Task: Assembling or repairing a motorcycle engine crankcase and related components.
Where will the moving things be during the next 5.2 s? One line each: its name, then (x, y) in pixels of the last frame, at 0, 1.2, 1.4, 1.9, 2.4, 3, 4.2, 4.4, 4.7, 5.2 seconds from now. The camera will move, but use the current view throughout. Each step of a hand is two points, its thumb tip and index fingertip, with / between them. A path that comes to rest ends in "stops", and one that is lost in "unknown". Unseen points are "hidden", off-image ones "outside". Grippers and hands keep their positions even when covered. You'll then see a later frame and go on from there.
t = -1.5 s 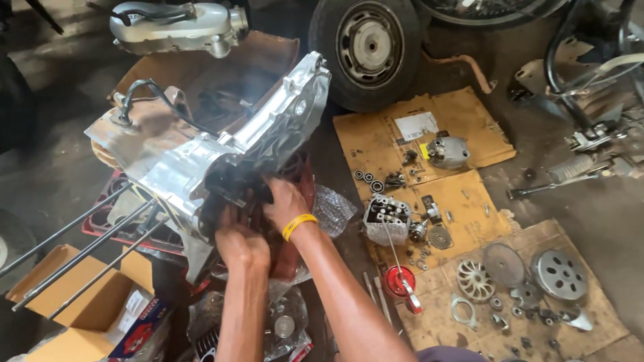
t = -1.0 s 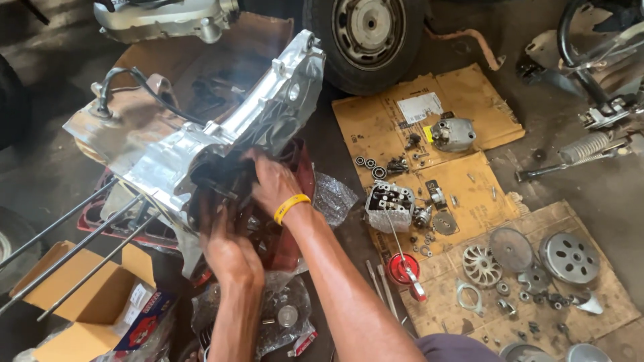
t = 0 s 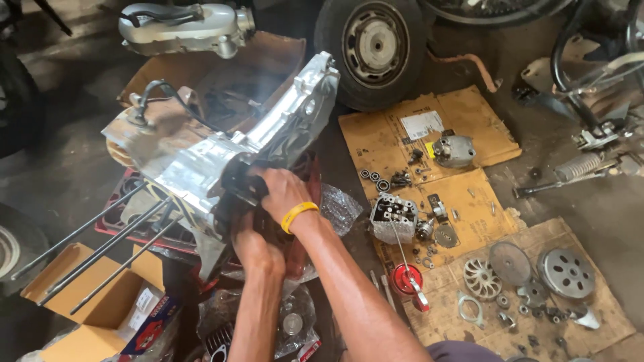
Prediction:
left hand: (247, 209)/(243, 192) (240, 226)/(247, 233) (247, 225)/(257, 227) (308, 298)/(308, 294) (189, 261)/(187, 230) (183, 242)/(188, 217) (207, 227)/(210, 215) (202, 229)/(201, 209) (209, 231)/(210, 217) (192, 227)/(212, 239)
right hand: (270, 193)/(251, 172) (229, 222)/(235, 194) (235, 219)/(242, 194) (248, 219)/(249, 213) (269, 222)/(277, 229) (270, 210)/(266, 217) (259, 209)/(258, 216) (252, 215)/(253, 223) (254, 216)/(258, 219) (251, 218)/(252, 223)

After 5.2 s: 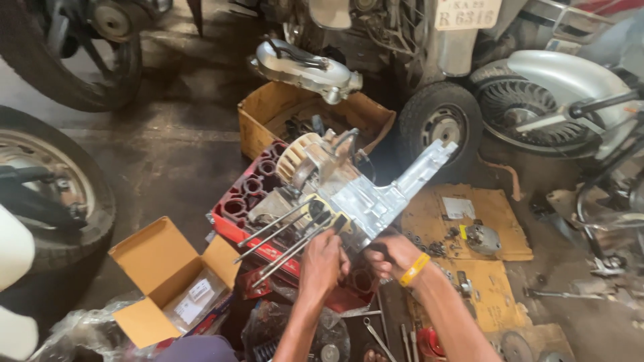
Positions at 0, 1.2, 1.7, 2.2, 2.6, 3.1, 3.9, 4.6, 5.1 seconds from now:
left hand: (335, 235)/(344, 251) (346, 219)/(348, 229) (348, 216)/(349, 226) (347, 218)/(349, 226) (346, 215)/(348, 226) (346, 214)/(347, 228) (323, 217)/(324, 229) stops
right hand: (371, 243)/(375, 248) (377, 230)/(376, 238) (382, 225)/(374, 232) (382, 228)/(377, 233) (380, 225)/(377, 231) (382, 226)/(368, 224) (398, 237)/(399, 218) (399, 222)/(395, 216) (391, 217)/(391, 211)

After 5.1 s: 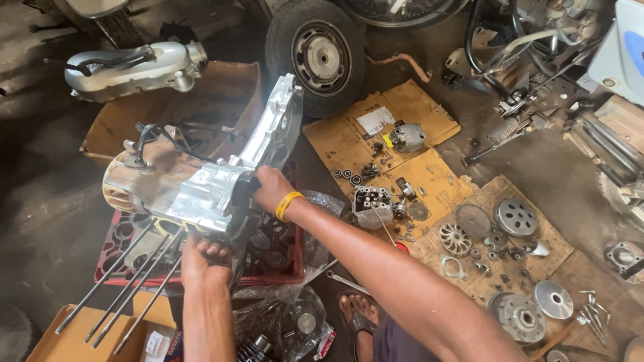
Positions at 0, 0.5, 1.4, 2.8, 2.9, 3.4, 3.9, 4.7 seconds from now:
right hand: (255, 188)/(255, 182) (262, 189)/(250, 179) (249, 186)/(256, 187) (253, 190)/(256, 184) (248, 191)/(255, 186) (239, 206)/(242, 205) (228, 222)/(216, 219) (230, 229)/(225, 236)

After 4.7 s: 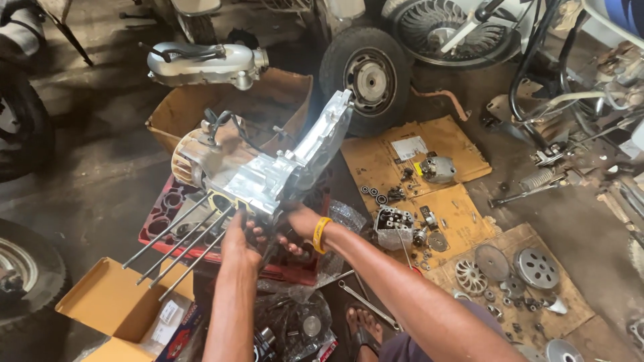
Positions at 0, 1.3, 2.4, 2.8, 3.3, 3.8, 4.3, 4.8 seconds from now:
left hand: (238, 208)/(246, 216) (242, 215)/(244, 219) (239, 220)/(241, 224) (235, 221)/(236, 228) (232, 222)/(231, 233) (234, 222)/(234, 230) (236, 220)/(234, 231) (230, 222)/(230, 231)
right hand: (277, 220)/(271, 226) (318, 183)/(312, 182) (305, 194)/(305, 194) (305, 186)/(307, 188) (304, 192)/(302, 189) (310, 211)/(302, 207) (292, 227)/(283, 212) (282, 235)/(267, 213)

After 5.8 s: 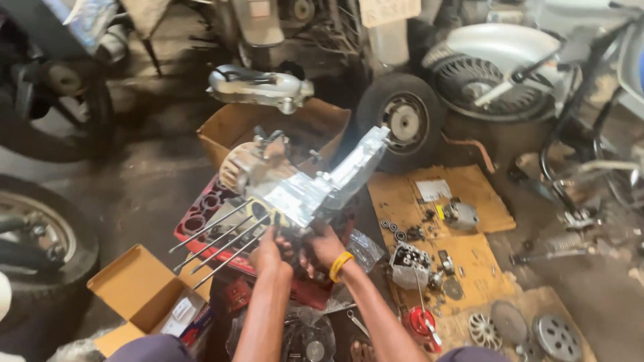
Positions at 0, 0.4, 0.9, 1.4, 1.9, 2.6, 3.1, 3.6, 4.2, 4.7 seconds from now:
right hand: (302, 234)/(300, 233) (304, 240)/(302, 243) (318, 221)/(314, 227) (326, 227)/(326, 208) (333, 215)/(334, 213) (325, 209)/(335, 214) (337, 220)/(340, 212) (311, 231)/(308, 223) (307, 236)/(302, 238) (309, 237)/(305, 239)

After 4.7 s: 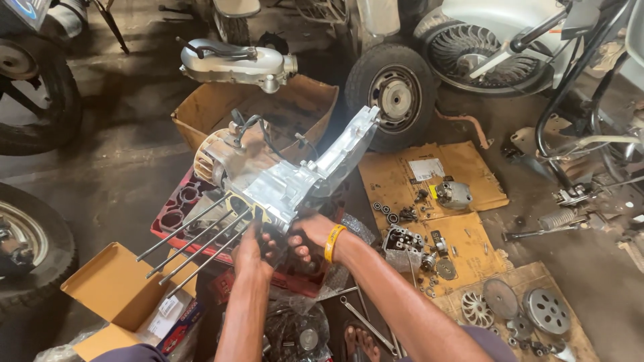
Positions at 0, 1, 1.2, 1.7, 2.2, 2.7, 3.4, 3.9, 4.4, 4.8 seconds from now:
left hand: (258, 218)/(262, 227) (259, 221)/(262, 229) (260, 223)/(258, 232) (253, 225)/(256, 228) (256, 224)/(260, 229) (255, 222)/(258, 226) (247, 223)/(254, 226) (238, 226)/(239, 239) (240, 222)/(238, 235) (235, 223)/(236, 233)
right hand: (291, 228)/(287, 231) (295, 223)/(295, 226) (318, 202)/(307, 206) (319, 205)/(321, 203) (317, 211)/(319, 206) (318, 199)/(314, 189) (315, 201)/(316, 200) (313, 208)/(316, 206) (302, 208)/(299, 209) (300, 209)/(299, 210)

